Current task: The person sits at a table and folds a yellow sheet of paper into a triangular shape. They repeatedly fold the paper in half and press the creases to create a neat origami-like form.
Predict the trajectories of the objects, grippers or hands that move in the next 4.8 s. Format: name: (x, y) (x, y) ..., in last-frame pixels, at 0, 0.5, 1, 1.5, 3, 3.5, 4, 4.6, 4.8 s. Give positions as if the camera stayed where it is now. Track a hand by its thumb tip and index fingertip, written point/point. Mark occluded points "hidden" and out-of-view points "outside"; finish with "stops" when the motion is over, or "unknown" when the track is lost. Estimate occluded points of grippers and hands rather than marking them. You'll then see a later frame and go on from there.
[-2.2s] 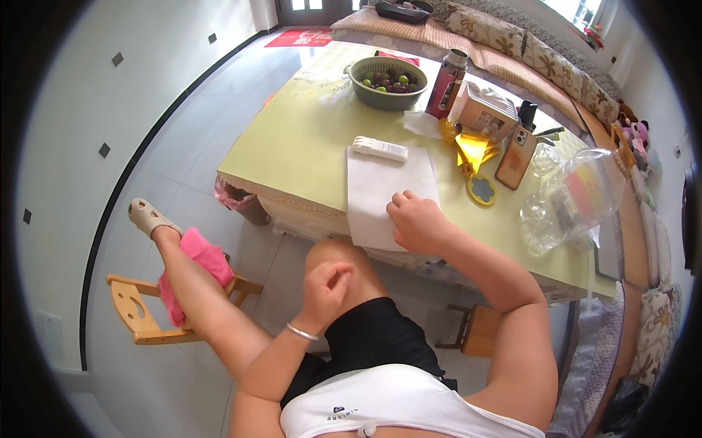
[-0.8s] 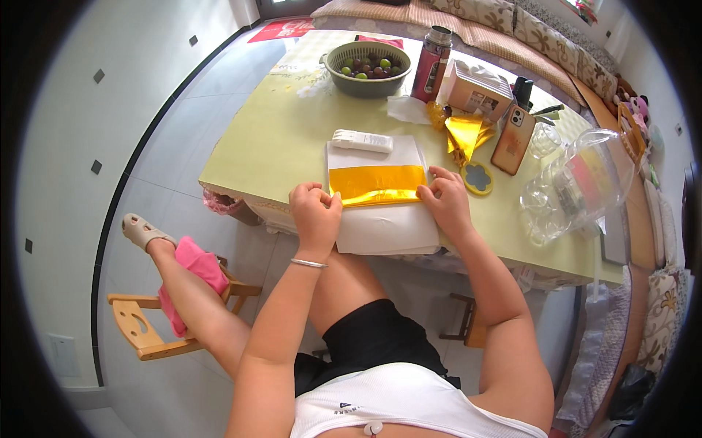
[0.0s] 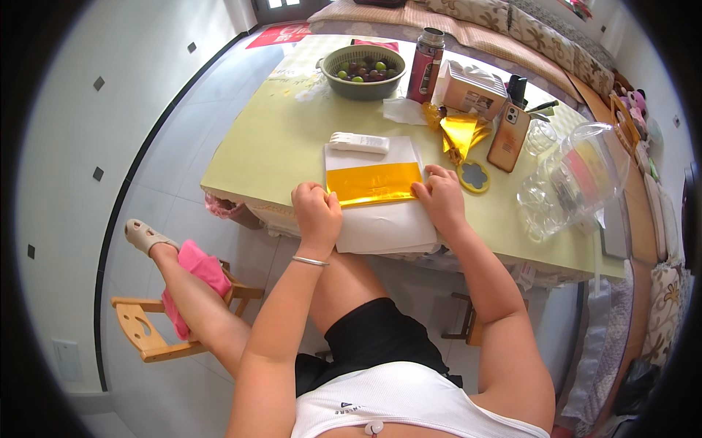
gold foil paper sheet with white back: (377, 198) (379, 198) (376, 200) (375, 197) (379, 213) (380, 213) (380, 215) (384, 211) (388, 198)
left hand: (333, 194)/(327, 203) (352, 200)/(377, 183) (360, 243)/(361, 200) (336, 191)/(328, 169) (335, 200)/(326, 202) (356, 204)/(380, 197) (320, 227)/(339, 197) (361, 211)/(356, 188) (359, 177)/(358, 179)
right hand: (415, 187)/(426, 193) (414, 188)/(425, 187) (384, 235)/(396, 189) (405, 180)/(411, 161) (416, 193)/(422, 200) (404, 196)/(405, 176) (413, 215)/(412, 190) (420, 195)/(417, 186) (413, 173)/(417, 149)

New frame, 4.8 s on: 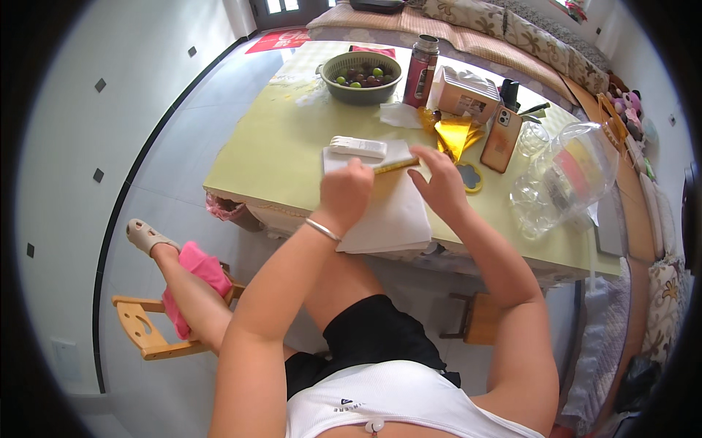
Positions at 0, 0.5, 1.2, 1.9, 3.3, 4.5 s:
gold foil paper sheet with white back: (387, 198) (360, 209) (368, 203) (369, 196) (365, 188) (361, 189)
left hand: (359, 177)/(358, 180) (330, 189)/(344, 191) (354, 236)/(354, 232) (337, 193)/(331, 196) (389, 242)/(374, 190) (323, 203)/(320, 186)
right hand: (411, 175)/(415, 151) (403, 209)/(394, 198) (398, 236)/(401, 231) (390, 180)/(396, 182) (367, 214)/(366, 181) (389, 219)/(398, 184)

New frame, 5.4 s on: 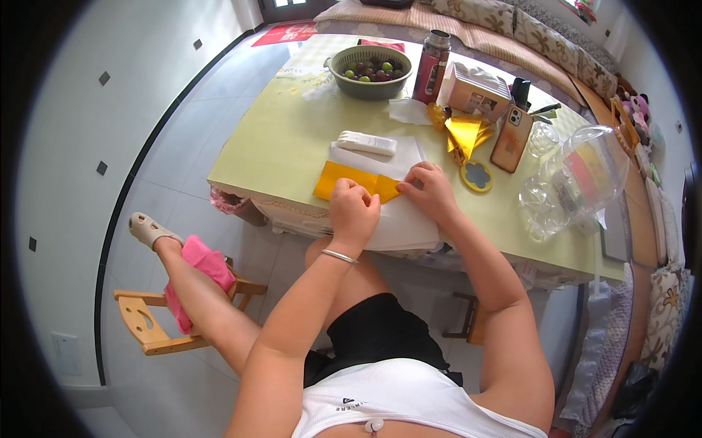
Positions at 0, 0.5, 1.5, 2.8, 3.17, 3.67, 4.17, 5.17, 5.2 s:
gold foil paper sheet with white back: (359, 183) (355, 181) (355, 191) (368, 196) (368, 193) (364, 192) (374, 197) (387, 196) (387, 196)
left hand: (375, 197)/(367, 203) (372, 193)/(365, 200) (326, 207)/(335, 197) (350, 198)/(344, 189) (344, 201)/(342, 190) (355, 225)/(362, 202) (356, 190)/(344, 171) (369, 197)/(373, 169) (368, 196)/(372, 168)
right hand: (401, 187)/(408, 184) (382, 222)/(381, 188) (385, 244)/(364, 211) (374, 206)/(370, 191) (374, 206)/(365, 191) (374, 209)/(366, 190) (395, 182)/(381, 146) (410, 169)/(406, 165) (410, 169)/(406, 165)

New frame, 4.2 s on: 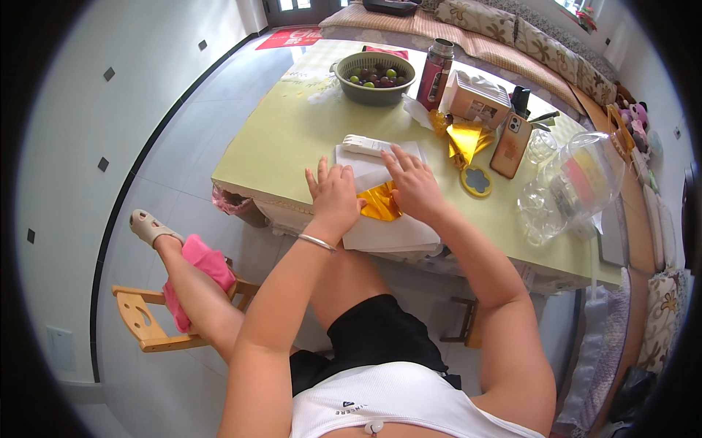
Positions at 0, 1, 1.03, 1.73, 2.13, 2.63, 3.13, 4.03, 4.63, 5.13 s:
gold foil paper sheet with white back: (377, 200) (390, 200) (390, 200) (391, 197) (393, 197) (393, 201) (384, 204) (382, 204) (366, 205) (315, 230)
left hand: (359, 193)/(349, 174) (372, 200)/(377, 173) (371, 199)/(376, 171) (369, 200)/(374, 162) (374, 202)/(386, 187) (385, 206)/(394, 190) (368, 214)/(370, 195) (371, 234)/(373, 203) (338, 213)/(335, 210) (282, 255)/(280, 249)
right hand: (397, 186)/(385, 151) (413, 174)/(409, 170) (413, 174)/(409, 170) (409, 175)/(409, 173) (408, 177)/(414, 167) (411, 185)/(402, 179) (398, 196)/(389, 177) (391, 223)/(391, 171) (406, 206)/(398, 201) (359, 228)/(352, 218)

